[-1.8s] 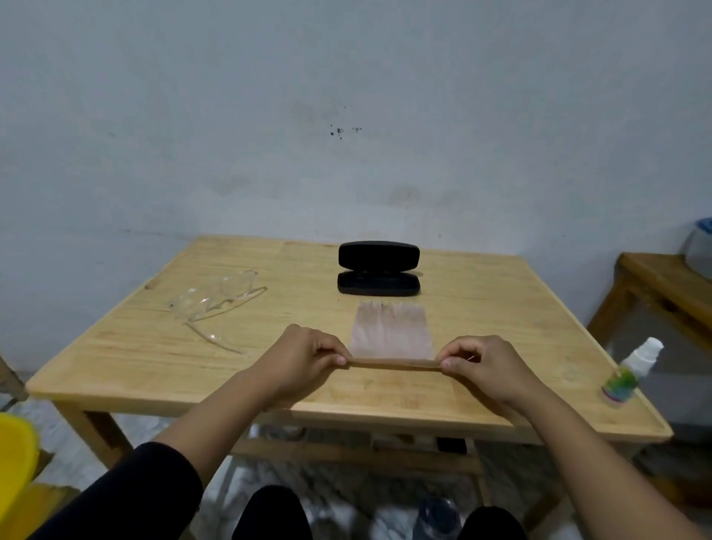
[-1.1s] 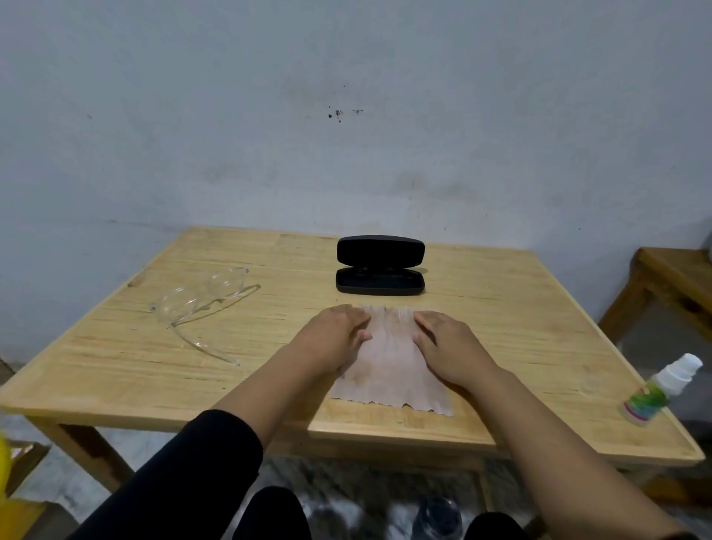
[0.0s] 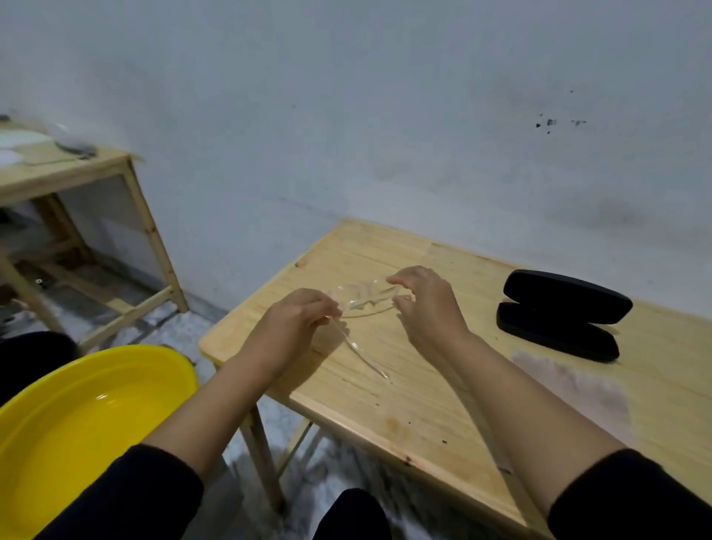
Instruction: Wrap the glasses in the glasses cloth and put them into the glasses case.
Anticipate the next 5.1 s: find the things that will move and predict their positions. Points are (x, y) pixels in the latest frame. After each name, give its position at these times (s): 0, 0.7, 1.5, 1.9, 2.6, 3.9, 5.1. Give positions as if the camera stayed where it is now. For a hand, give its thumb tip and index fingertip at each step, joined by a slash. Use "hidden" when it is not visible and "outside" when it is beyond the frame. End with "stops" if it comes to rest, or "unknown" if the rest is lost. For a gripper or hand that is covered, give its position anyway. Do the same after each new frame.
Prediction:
pale pink glasses cloth: (584, 395) (584, 395) (584, 395) (584, 395) (584, 395) (591, 412) (590, 415)
clear-framed glasses: (362, 298) (410, 291) (577, 407) (574, 415) stops
left hand: (323, 322)/(338, 314) (351, 286)/(364, 280) (524, 357)/(537, 353) (525, 368)/(535, 363) (513, 435)/(524, 413) (542, 383)/(548, 379) (539, 350)/(540, 370)
right hand: (398, 299)/(387, 280) (460, 284)/(452, 279) (680, 409)/(682, 401) (682, 426)/(672, 413) (657, 530)/(655, 489) (637, 441)/(633, 430) (668, 379)/(645, 408)

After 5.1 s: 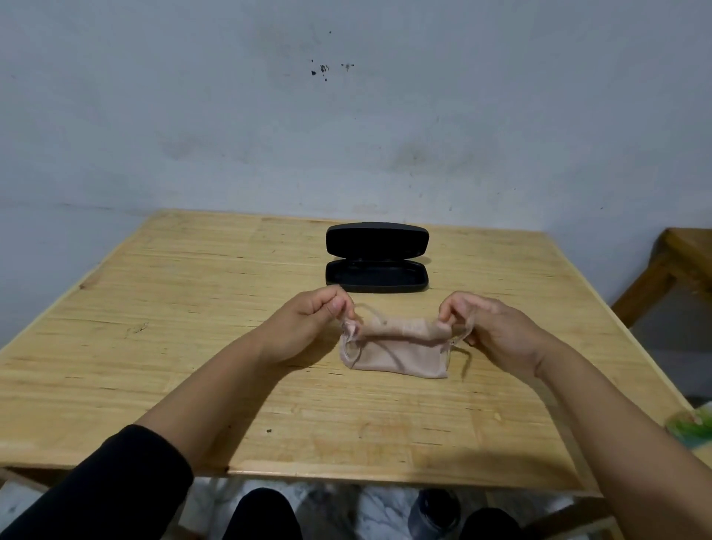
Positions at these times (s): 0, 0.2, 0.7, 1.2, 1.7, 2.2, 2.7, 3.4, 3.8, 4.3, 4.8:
pale pink glasses cloth: (398, 347) (392, 355) (393, 356) (394, 363) (394, 366) (389, 337) (378, 265) (377, 274) stops
clear-framed glasses: (398, 343) (398, 343) (395, 346) (392, 345) (395, 346) (388, 320) (377, 251) (375, 263) stops
left hand: (349, 302)/(355, 320) (349, 304)/(360, 327) (342, 330)/(351, 326) (348, 328)/(371, 315) (352, 333)/(360, 317) (339, 310)/(346, 303) (335, 249)/(341, 243) (331, 260)/(341, 256) (343, 269)/(319, 249) (347, 290)/(330, 262) (347, 292)/(323, 259)
right hand: (445, 295)/(439, 324) (454, 287)/(433, 340) (455, 335)/(449, 327) (425, 350)/(423, 343) (432, 347)/(431, 333) (431, 321)/(427, 313) (416, 251)/(410, 245) (412, 256)/(407, 253) (436, 234)/(437, 230) (420, 231)/(417, 232) (424, 247)/(419, 240)

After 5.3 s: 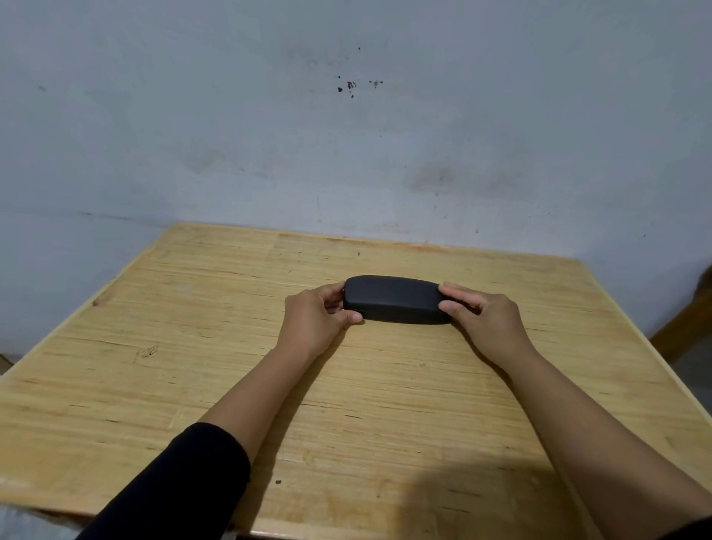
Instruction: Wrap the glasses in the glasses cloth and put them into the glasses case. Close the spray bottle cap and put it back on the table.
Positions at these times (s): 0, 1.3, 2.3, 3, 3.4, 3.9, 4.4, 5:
black glasses case: (397, 299) (395, 242) (405, 249) stops
clear spray bottle cap: (680, 473) (680, 473) (680, 473) (680, 473) (680, 473) (684, 463) outside outside
left hand: (362, 318)/(350, 280) (364, 248)/(357, 224) (408, 237)/(384, 229) (663, 415)/(619, 355) (636, 478)/(600, 427) outside/(705, 438) outside outside
right hand: (440, 306)/(439, 286) (425, 252)/(437, 231) (479, 273)/(499, 247) outside outside outside outside outside

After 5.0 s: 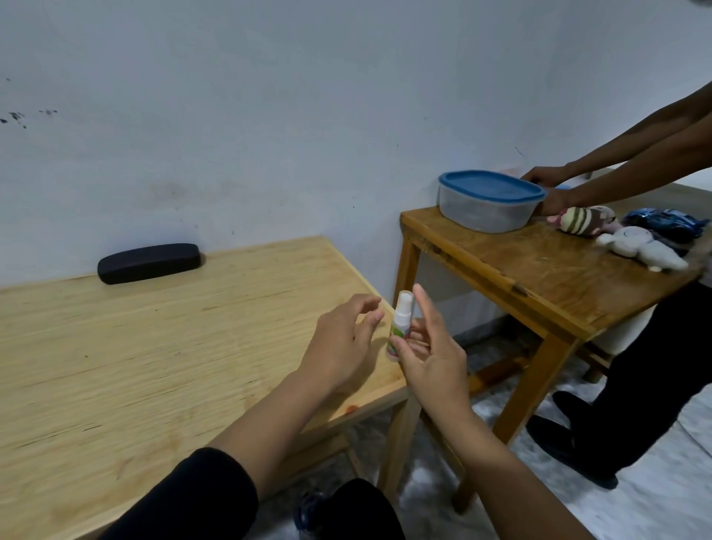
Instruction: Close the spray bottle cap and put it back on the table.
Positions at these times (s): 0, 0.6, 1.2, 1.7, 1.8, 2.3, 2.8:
small spray bottle with green label: (399, 326) (397, 328) (358, 308) (242, 267) (230, 264) (213, 233) (205, 233)
clear spray bottle cap: (405, 299) (404, 303) (363, 280) (241, 241) (228, 239) (209, 212) (201, 215)
left hand: (382, 310)/(381, 294) (367, 337)/(359, 317) (325, 311)/(317, 298) (178, 302)/(158, 292) (173, 308)/(150, 296) (173, 306)/(156, 292) (168, 310)/(152, 295)
right hand: (391, 340)/(417, 285) (389, 334)/(399, 292) (351, 313)/(360, 267) (238, 275)/(240, 232) (228, 272)/(229, 231) (214, 237)/(208, 204) (206, 241)/(201, 207)

